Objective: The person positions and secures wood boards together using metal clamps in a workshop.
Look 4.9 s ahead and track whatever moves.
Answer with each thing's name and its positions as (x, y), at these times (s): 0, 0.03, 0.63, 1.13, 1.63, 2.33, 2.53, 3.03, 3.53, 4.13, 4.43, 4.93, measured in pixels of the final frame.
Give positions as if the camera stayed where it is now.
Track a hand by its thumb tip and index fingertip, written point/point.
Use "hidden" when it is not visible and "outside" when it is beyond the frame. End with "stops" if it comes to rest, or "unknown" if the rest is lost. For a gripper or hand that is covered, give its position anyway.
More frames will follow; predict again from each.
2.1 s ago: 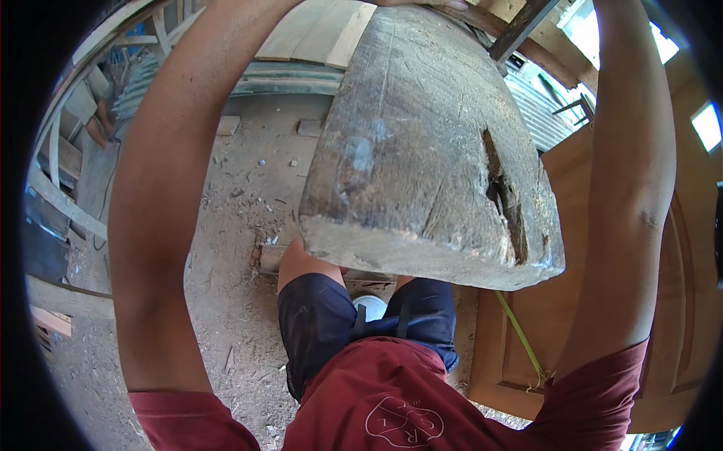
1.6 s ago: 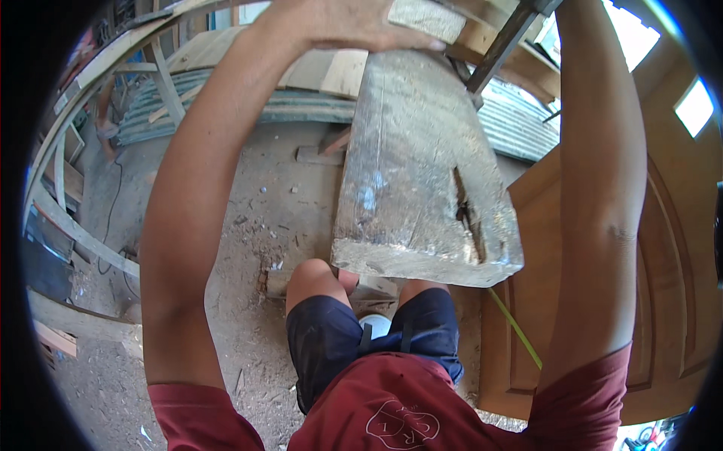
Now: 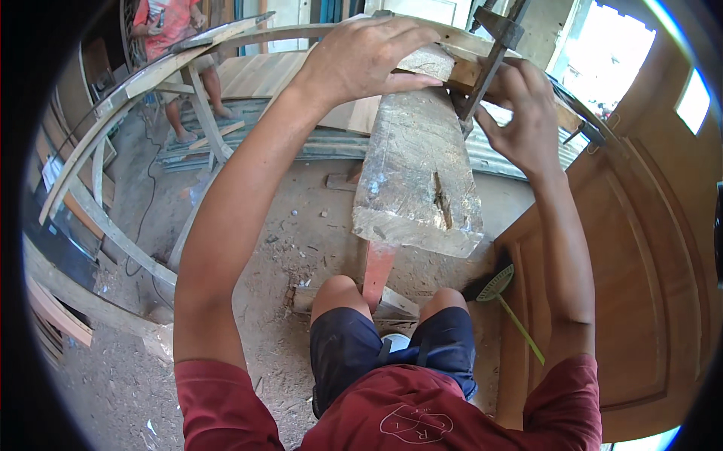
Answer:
left hand: (431, 82)/(430, 37) (433, 82)/(431, 38) (441, 86)/(443, 48) (449, 90)/(453, 29) (393, 63)/(386, 27) (373, 46)/(383, 23) (367, 45)/(379, 24) (365, 45)/(379, 23) (361, 64)/(385, 20) (367, 63)/(384, 26) (368, 64)/(375, 28) (372, 63)/(372, 30)
right hand: (485, 93)/(496, 63) (478, 94)/(491, 63) (447, 84)/(471, 53) (451, 78)/(473, 54) (502, 96)/(491, 56) (513, 109)/(514, 71) (521, 116)/(522, 72) (517, 105)/(524, 77) (516, 112)/(520, 73) (527, 115)/(526, 74) stops

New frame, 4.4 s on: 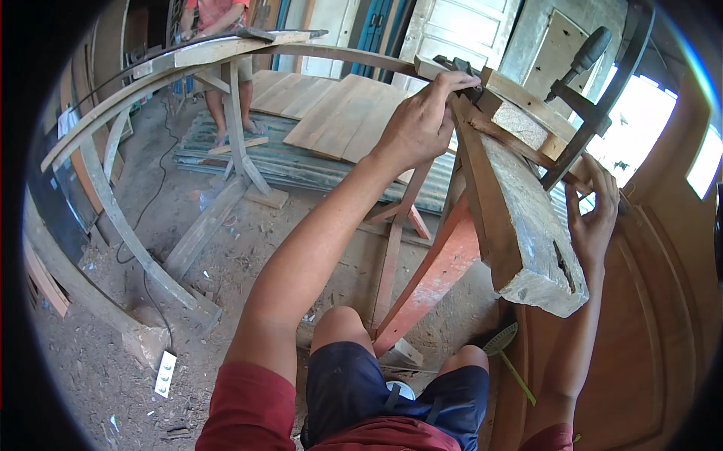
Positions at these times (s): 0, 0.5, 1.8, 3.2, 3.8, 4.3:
clamped wooden board panel: (525, 138) (529, 142) (534, 146) (530, 97) (521, 98) (531, 99)
metal F-clamp with rounded handle: (593, 118) (593, 118) (593, 118) (593, 118) (572, 104) (572, 72)
long metal bar clamp: (458, 70) (458, 70) (458, 70) (458, 70) (533, 131) (542, 141)
left hand: (446, 111)/(467, 77) (450, 111)/(464, 78) (426, 92)/(428, 69) (305, 245)/(301, 257) (590, 114)/(594, 139) (593, 83)/(609, 134)
right hand: (576, 188)/(586, 153) (578, 184)/(582, 152) (596, 194)/(610, 176) (592, 217)/(595, 194) (577, 204)/(584, 217) (584, 213)/(586, 230)

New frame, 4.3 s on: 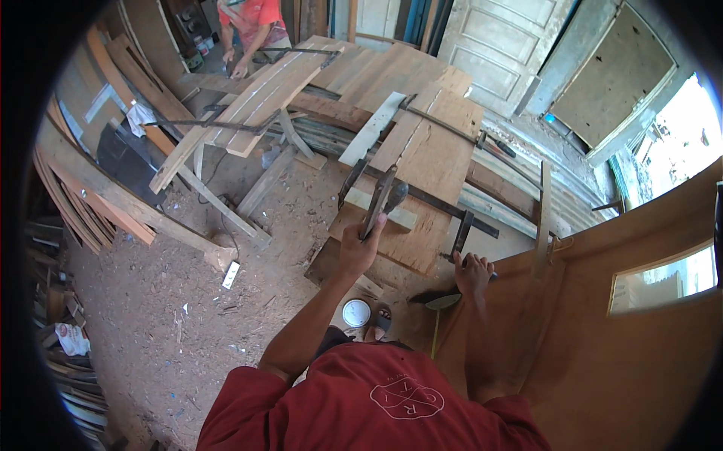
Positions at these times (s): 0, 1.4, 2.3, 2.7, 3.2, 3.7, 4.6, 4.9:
clamped wooden board panel: (420, 175) (381, 228) (371, 237) (372, 236) (372, 226) (375, 230) (353, 200) (351, 203)
metal F-clamp with rounded handle: (378, 203) (310, 334) (291, 347) (299, 351) (300, 337) (315, 338) (241, 227) (232, 223)
long metal bar clamp: (432, 200) (390, 259) (379, 272) (382, 270) (385, 262) (392, 249) (356, 229) (355, 227)
left hand: (382, 215)/(369, 247) (312, 316)/(311, 336) (295, 332)/(288, 348) (298, 339)/(295, 348) (290, 322)/(295, 337) (293, 329)/(295, 336) (239, 227)/(247, 248) (235, 223)/(245, 243)
right hand: (457, 254)/(466, 263) (424, 327)/(433, 336) (407, 339)/(417, 350) (404, 334)/(415, 341) (408, 331)/(421, 333) (426, 336)/(429, 330) (343, 298)/(360, 304) (341, 300)/(360, 305)

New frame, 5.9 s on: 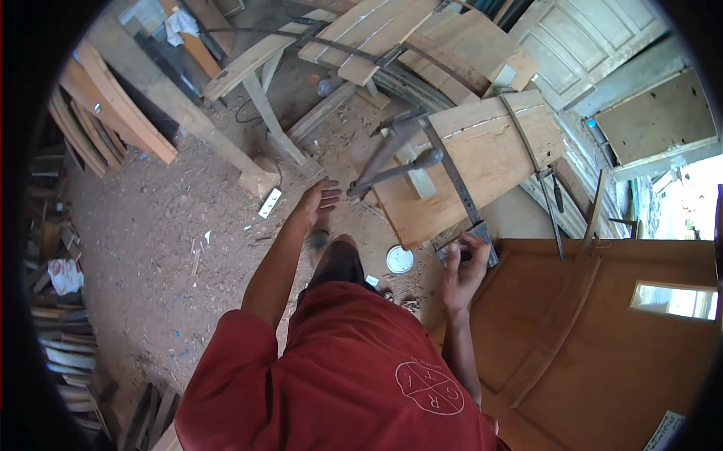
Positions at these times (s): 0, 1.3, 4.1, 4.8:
clamped wooden board panel: (465, 160) (465, 160) (460, 202) (468, 206)
metal F-clamp with rounded handle: (384, 158) (385, 222) (386, 202) (404, 213)
left hand: (325, 175)/(336, 182) (372, 151)/(388, 120) (397, 153)/(395, 140) (399, 153)/(396, 141)
right hand: (453, 244)/(464, 238) (460, 162)/(457, 164) (417, 197)/(416, 213) (425, 197)/(427, 211)

